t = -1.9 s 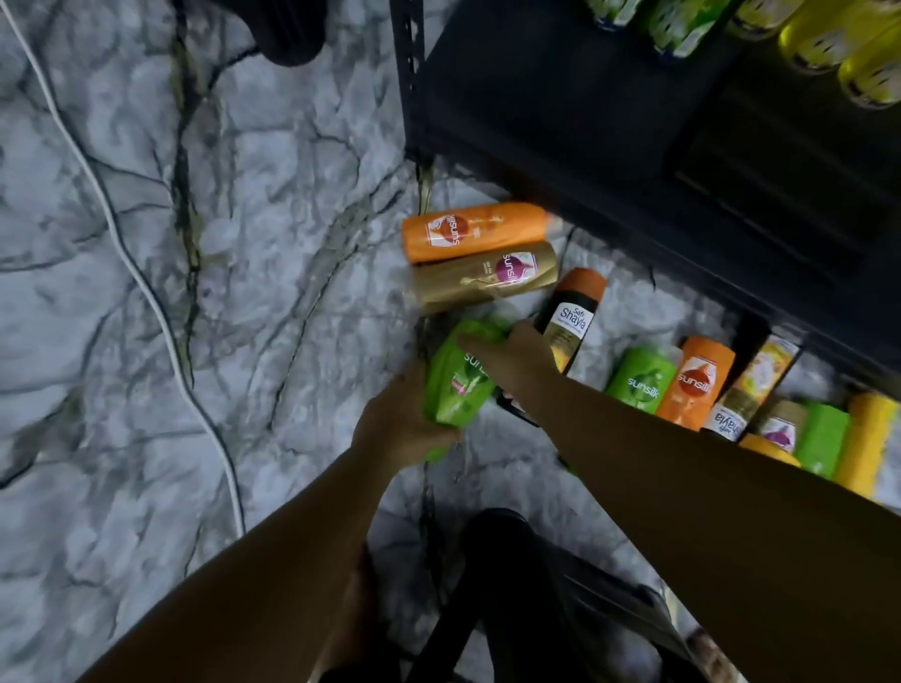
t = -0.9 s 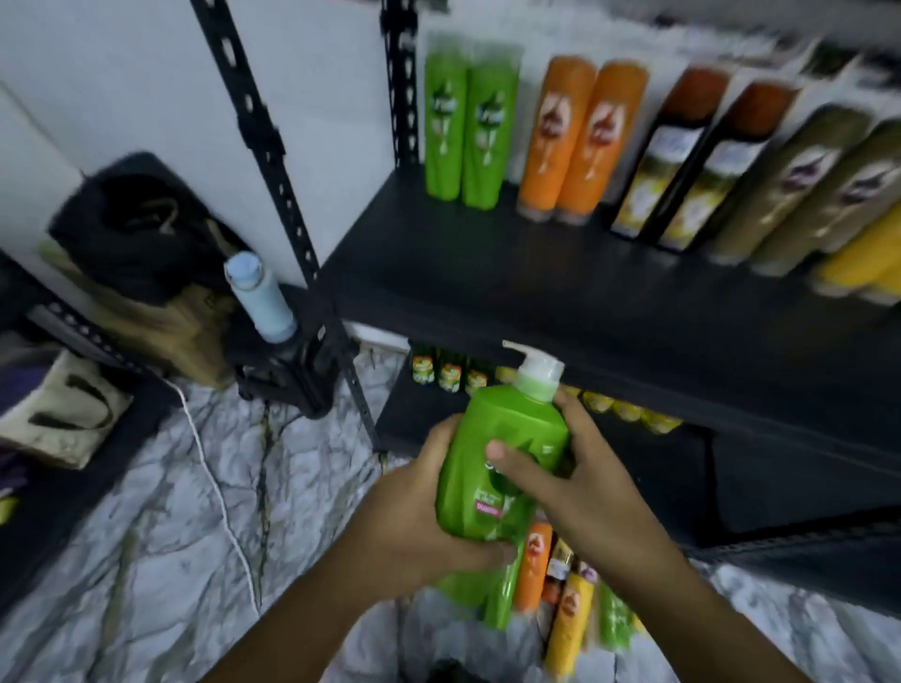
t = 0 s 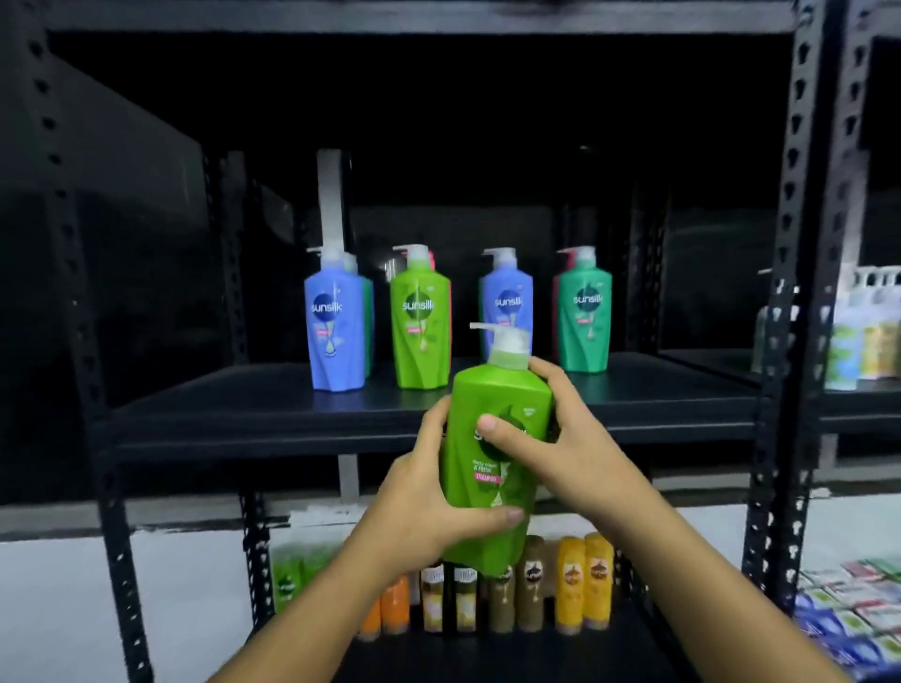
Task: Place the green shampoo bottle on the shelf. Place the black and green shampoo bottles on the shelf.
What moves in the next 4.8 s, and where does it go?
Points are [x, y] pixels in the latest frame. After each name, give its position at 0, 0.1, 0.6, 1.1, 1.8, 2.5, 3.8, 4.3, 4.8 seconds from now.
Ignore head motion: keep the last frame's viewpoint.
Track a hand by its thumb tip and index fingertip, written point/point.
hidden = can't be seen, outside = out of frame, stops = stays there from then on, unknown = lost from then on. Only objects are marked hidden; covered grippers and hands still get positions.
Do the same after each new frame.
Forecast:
large green pump shampoo bottle: [496, 458] [504, 412] [519, 325] [514, 325] [513, 323] [514, 323] [515, 333] [515, 333] hidden
left hand: [522, 517]/[470, 393] [532, 467]/[477, 356] [545, 360]/[504, 285] [529, 368]/[502, 315] [502, 372]/[496, 347] [501, 372]/[491, 359] [482, 650]/[471, 596] outside outside
right hand: [483, 427]/[510, 362] [493, 382]/[520, 322] [512, 292]/[525, 252] [519, 342]/[531, 310] [523, 370]/[529, 355] [525, 373]/[531, 362] [507, 640]/[499, 586] outside outside

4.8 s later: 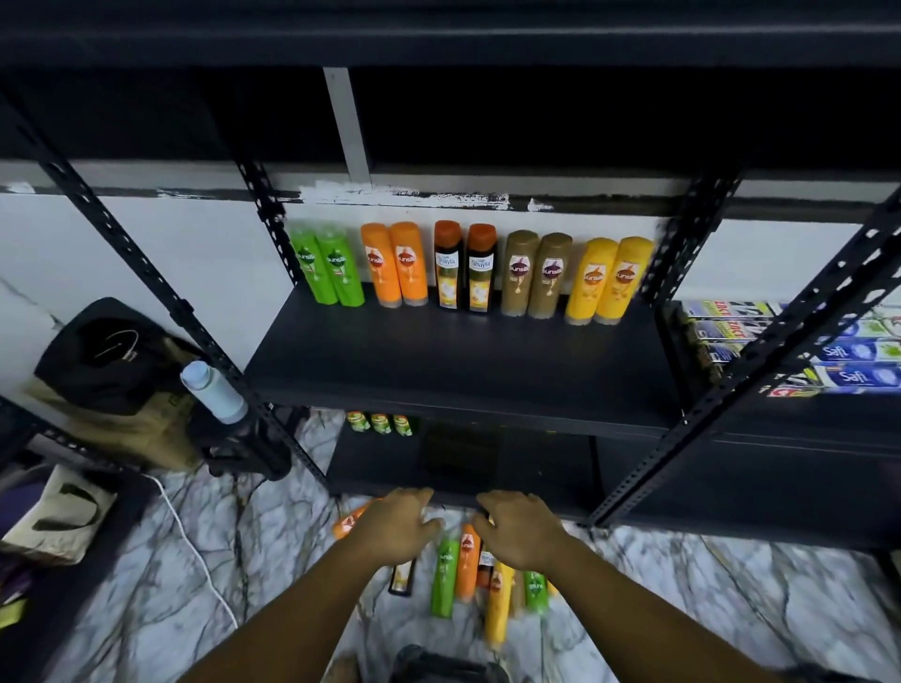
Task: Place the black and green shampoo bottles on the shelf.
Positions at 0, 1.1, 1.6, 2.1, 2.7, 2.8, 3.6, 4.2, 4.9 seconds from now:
black Shayla bottle with orange cap: [403, 572] [403, 572] [403, 572] [404, 559] [415, 573] [413, 569] [407, 529] [399, 532] [339, 441]
slim green Sunsilk bottle: [445, 577] [445, 577] [445, 577] [445, 577] [435, 579] [434, 576] [427, 532] [428, 529] [373, 443]
left hand: [442, 516]/[426, 487] [400, 537]/[396, 535] [411, 575]/[406, 565] [410, 556]/[409, 547] [424, 568]/[416, 555] [422, 567]/[411, 549] [417, 532]/[413, 519] [410, 511]/[394, 500] [340, 399]/[332, 377]
right hand: [473, 513]/[480, 495] [432, 547]/[439, 538] [439, 575]/[447, 558] [445, 558]/[458, 555] [428, 558]/[438, 554] [428, 556]/[437, 548] [423, 536]/[428, 522] [428, 510]/[442, 503] [361, 399]/[366, 379]

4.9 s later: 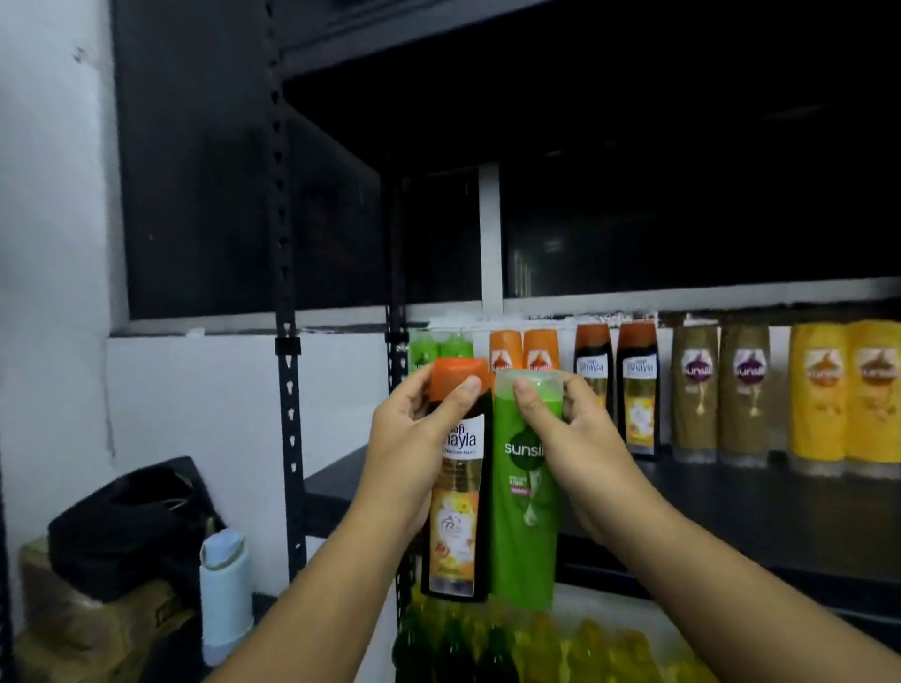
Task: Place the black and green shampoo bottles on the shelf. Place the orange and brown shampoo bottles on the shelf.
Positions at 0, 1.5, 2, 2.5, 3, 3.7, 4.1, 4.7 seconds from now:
black Shayla bottle with orange cap: [458, 482] [415, 398] stops
slim green Sunsilk bottle: [527, 487] [451, 403] [454, 399] [456, 398] [455, 397] [449, 387] stops
left hand: [478, 388]/[467, 367] [416, 429]/[413, 405] [409, 426]/[407, 405] [414, 423]/[410, 409] [414, 452]/[405, 441] [429, 551]/[429, 519] outside outside
right hand: [517, 375]/[521, 370] [441, 439]/[450, 416] [449, 437]/[458, 416] [451, 435]/[460, 417] [448, 445]/[464, 430] [461, 600]/[451, 518] outside outside

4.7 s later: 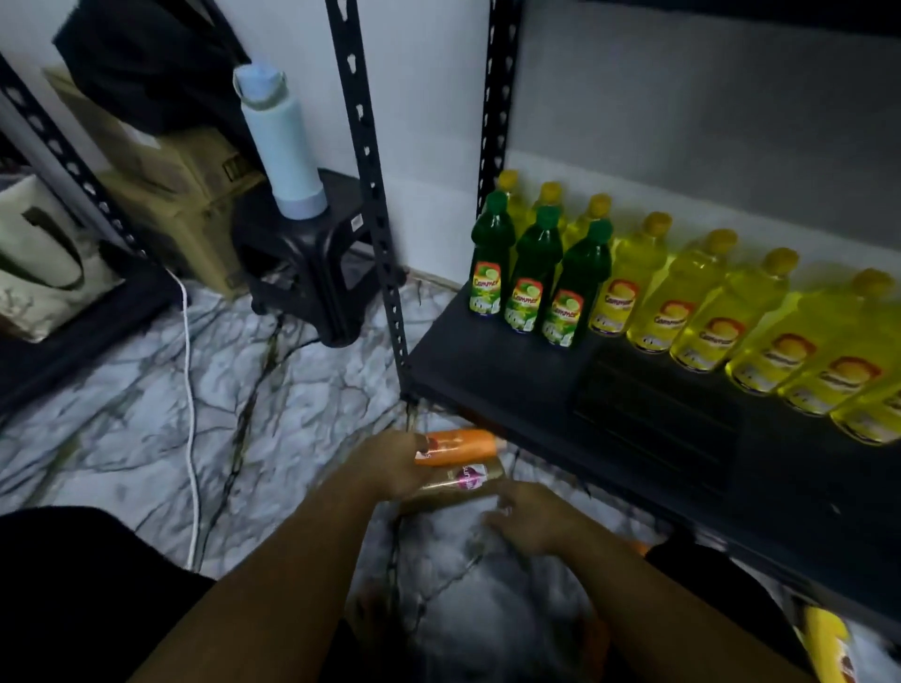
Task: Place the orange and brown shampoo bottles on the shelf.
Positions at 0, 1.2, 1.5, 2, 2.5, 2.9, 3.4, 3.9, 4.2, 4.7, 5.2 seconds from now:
orange Sunsilk bottle: [453, 448] [483, 515] [512, 501] [517, 521] [538, 485] [887, 116] hidden outside outside outside outside
brown Sunsilk bottle: [453, 484] [510, 540] [556, 508] [564, 533] [607, 515] outside hidden hidden outside outside outside
left hand: [442, 470]/[430, 459] [476, 551]/[469, 513] [515, 545]/[516, 478] [527, 554]/[524, 516] [558, 464]/[544, 425] outside unknown
right hand: [484, 514]/[478, 490] [490, 532]/[514, 536] [539, 503]/[565, 479] [552, 541]/[565, 511] [599, 486]/[636, 461] outside unknown

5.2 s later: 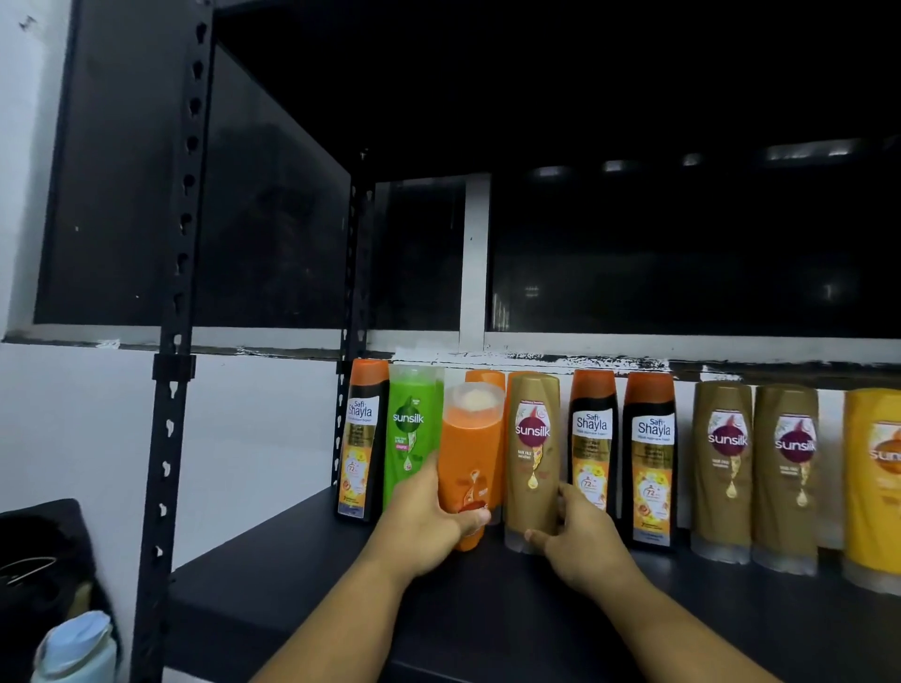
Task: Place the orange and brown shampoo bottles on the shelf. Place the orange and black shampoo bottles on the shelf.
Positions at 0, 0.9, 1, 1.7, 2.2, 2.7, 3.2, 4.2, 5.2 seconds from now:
orange Sunsilk bottle: [469, 465] [470, 502] [464, 512] [464, 474] [468, 458] [469, 456] [477, 456] [465, 439] [465, 439]
left hand: [490, 513]/[469, 452] [449, 540]/[439, 478] [446, 535]/[445, 468] [499, 487]/[466, 427] [477, 500]/[460, 447] [468, 519]/[451, 475] [470, 530]/[457, 492] outside unknown
right hand: [526, 534]/[542, 487] [537, 536]/[545, 499] [532, 536]/[546, 498] [523, 528]/[544, 487] [525, 520]/[542, 481] [530, 525]/[542, 481] [527, 532]/[539, 493] outside unknown

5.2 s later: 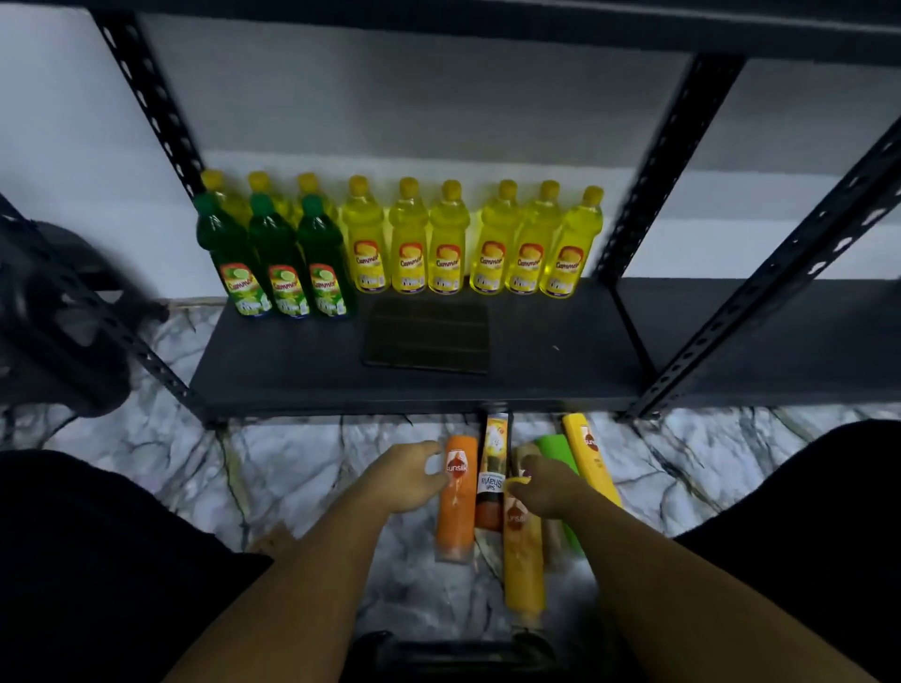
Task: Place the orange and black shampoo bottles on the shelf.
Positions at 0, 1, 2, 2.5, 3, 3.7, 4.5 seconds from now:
orange Sunsilk bottle: [458, 499] [419, 499] [426, 470] [421, 473] [427, 373] hidden outside
black Shayla bottle with orange cap: [493, 469] [455, 492] [461, 466] [464, 476] [479, 388] outside outside
left hand: [449, 472]/[445, 448] [442, 488]/[411, 463] [425, 478]/[425, 442] [421, 468]/[416, 439] [439, 346]/[423, 320] unknown
right hand: [511, 484]/[522, 465] [447, 473]/[458, 466] [464, 476]/[465, 442] [471, 469]/[469, 443] [486, 342]/[493, 325] unknown

